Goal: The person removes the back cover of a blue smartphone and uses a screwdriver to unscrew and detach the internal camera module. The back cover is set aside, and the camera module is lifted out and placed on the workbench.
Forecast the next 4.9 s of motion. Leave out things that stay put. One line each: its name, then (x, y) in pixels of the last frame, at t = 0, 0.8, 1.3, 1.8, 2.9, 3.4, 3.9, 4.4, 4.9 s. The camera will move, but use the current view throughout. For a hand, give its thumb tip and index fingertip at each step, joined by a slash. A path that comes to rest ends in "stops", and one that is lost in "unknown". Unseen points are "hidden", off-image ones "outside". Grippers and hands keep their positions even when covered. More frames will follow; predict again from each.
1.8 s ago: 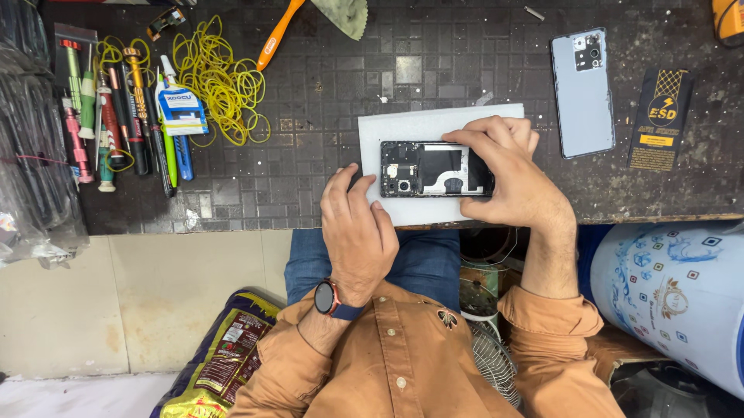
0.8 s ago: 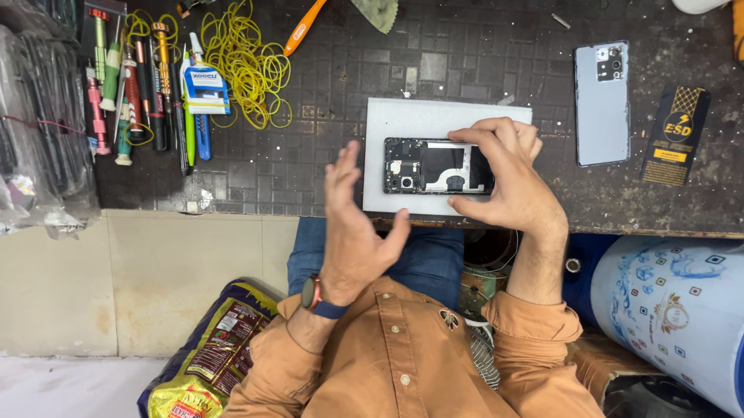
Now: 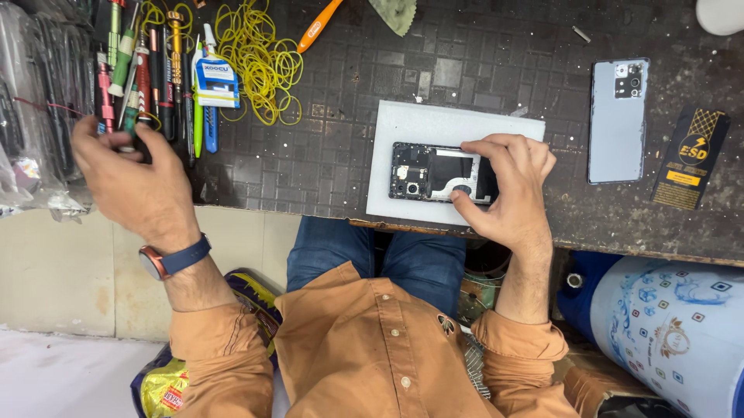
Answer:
pink precision screwdriver: (105, 93) (115, 88) (83, 94) (423, 224) (482, 176) (474, 166) (472, 168) (459, 165) (452, 160)
left hand: (145, 141)/(104, 127) (114, 133)/(106, 136) (92, 118)/(91, 120) (443, 243)/(444, 240) (427, 209)/(407, 133) stops
right hand: (454, 197)/(466, 150) (459, 194)/(469, 153) (464, 194)/(478, 149) (447, 266)/(472, 233) (494, 178)/(507, 156) (478, 170)/(490, 147) (478, 172)/(489, 150) (440, 173)/(456, 144) (451, 170)/(447, 137)

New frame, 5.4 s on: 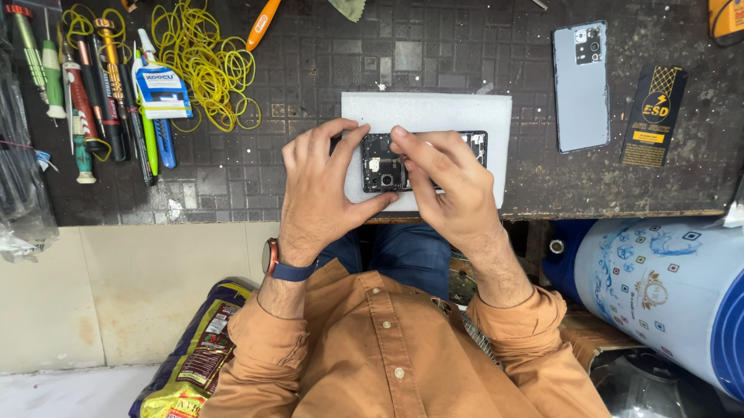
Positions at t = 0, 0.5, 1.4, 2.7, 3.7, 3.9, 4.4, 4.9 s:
pink precision screwdriver: (406, 154) (413, 154) (416, 156) (422, 156) (429, 157) (422, 155) stops
right hand: (412, 160)/(398, 134) (398, 154)/(421, 137) (407, 165)/(423, 152) (422, 162)/(437, 146) (416, 161)/(447, 149) (417, 159)/(441, 147) (416, 157)/(442, 138) (411, 164)/(438, 151)

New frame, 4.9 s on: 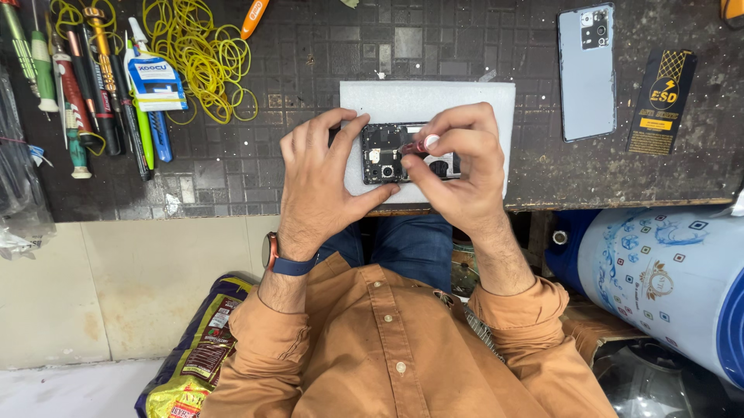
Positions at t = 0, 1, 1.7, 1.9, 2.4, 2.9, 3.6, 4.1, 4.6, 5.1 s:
pink precision screwdriver: (417, 146) (453, 129) (443, 115) (429, 120) (420, 118) (427, 117) (431, 116) (427, 111) (426, 112) (424, 116)
left hand: (395, 192)/(364, 117) (390, 178)/(372, 130) stops
right hand: (409, 154)/(435, 140) (458, 123)/(499, 103) (441, 118)/(477, 99) (425, 120)/(456, 99) (400, 121)/(427, 102) (412, 124)/(448, 107) (410, 124)/(449, 100) (418, 119)/(446, 98) (423, 126)/(448, 101) (412, 120)/(443, 100)

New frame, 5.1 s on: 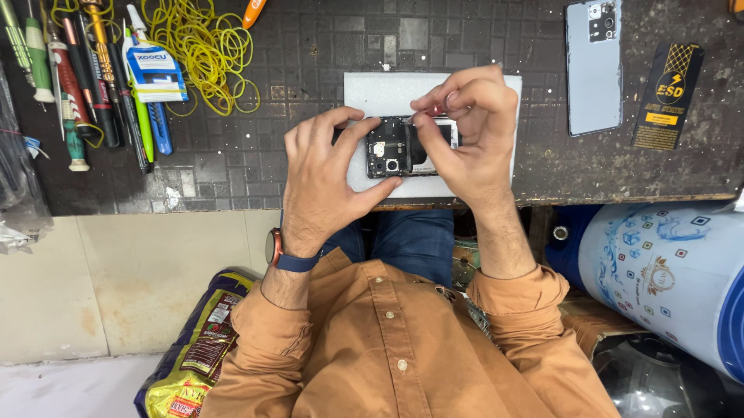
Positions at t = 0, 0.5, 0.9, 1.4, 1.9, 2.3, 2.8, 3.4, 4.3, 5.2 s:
pink precision screwdriver: (434, 108) (434, 111) (434, 109) (435, 107) (433, 108) (432, 109) (483, 107) (539, 141) (664, 187) (446, 124)
left hand: (397, 183)/(375, 122) (397, 182)/(376, 121) (397, 183)/(376, 120) (398, 184)/(375, 123) (398, 183)/(375, 122) (398, 183)/(375, 121) (402, 178)/(376, 122) (468, 167)/(459, 162) (615, 111)/(598, 101) (400, 177)/(351, 123)
right hand: (420, 112)/(453, 91) (430, 111)/(460, 93) (430, 103)/(448, 88) (428, 110)/(436, 88) (419, 109)/(438, 92) (425, 107)/(444, 91) (492, 103)/(507, 87) (560, 132)/(567, 130) (694, 194)/(692, 185) (424, 129)/(481, 95)

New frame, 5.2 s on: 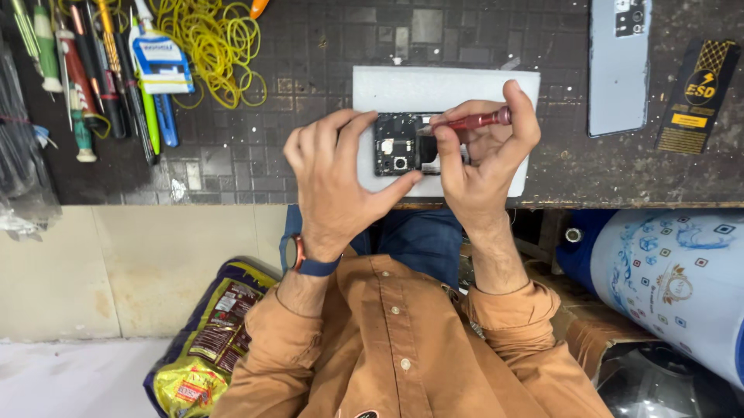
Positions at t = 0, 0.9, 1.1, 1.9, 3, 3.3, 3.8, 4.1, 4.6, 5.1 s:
pink precision screwdriver: (468, 122) (404, 105) (401, 106) (414, 109) (422, 97) (417, 88) (415, 93) (416, 95) (416, 99) (423, 99)
right hand: (443, 126)/(508, 92) (391, 107)/(404, 77) (390, 106)/(393, 68) (385, 104)/(407, 58) (411, 88)/(420, 59) (398, 88)/(406, 45) (394, 97)/(411, 63) (413, 96)/(428, 83) (409, 91)/(432, 67) (405, 97)/(439, 85)

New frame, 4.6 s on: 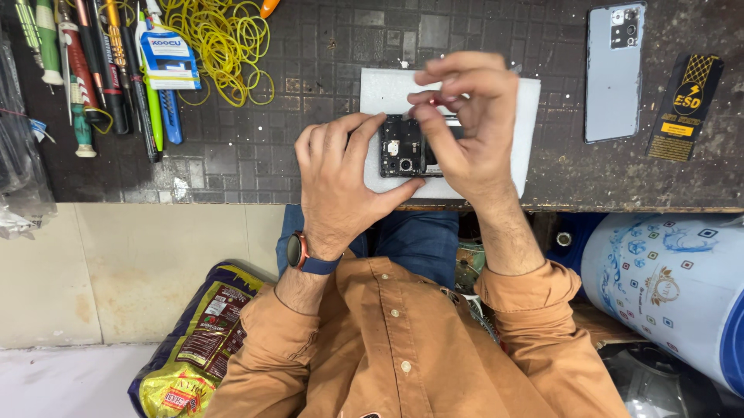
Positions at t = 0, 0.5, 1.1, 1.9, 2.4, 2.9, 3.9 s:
pink precision screwdriver: (432, 101) (438, 102) (438, 100) (428, 97) (435, 105) (468, 97) (442, 109)
left hand: (419, 181)/(381, 119) (420, 180)/(381, 120) (420, 180)/(380, 120) (419, 179)/(380, 119) (421, 179)/(381, 118) (419, 168)/(383, 116) (371, 145)/(365, 144)
right hand: (424, 94)/(451, 70) (419, 99)/(456, 88) (423, 92)/(437, 59) (425, 87)/(424, 54) (419, 100)/(426, 63) (453, 99)/(500, 41) (426, 107)/(460, 60)

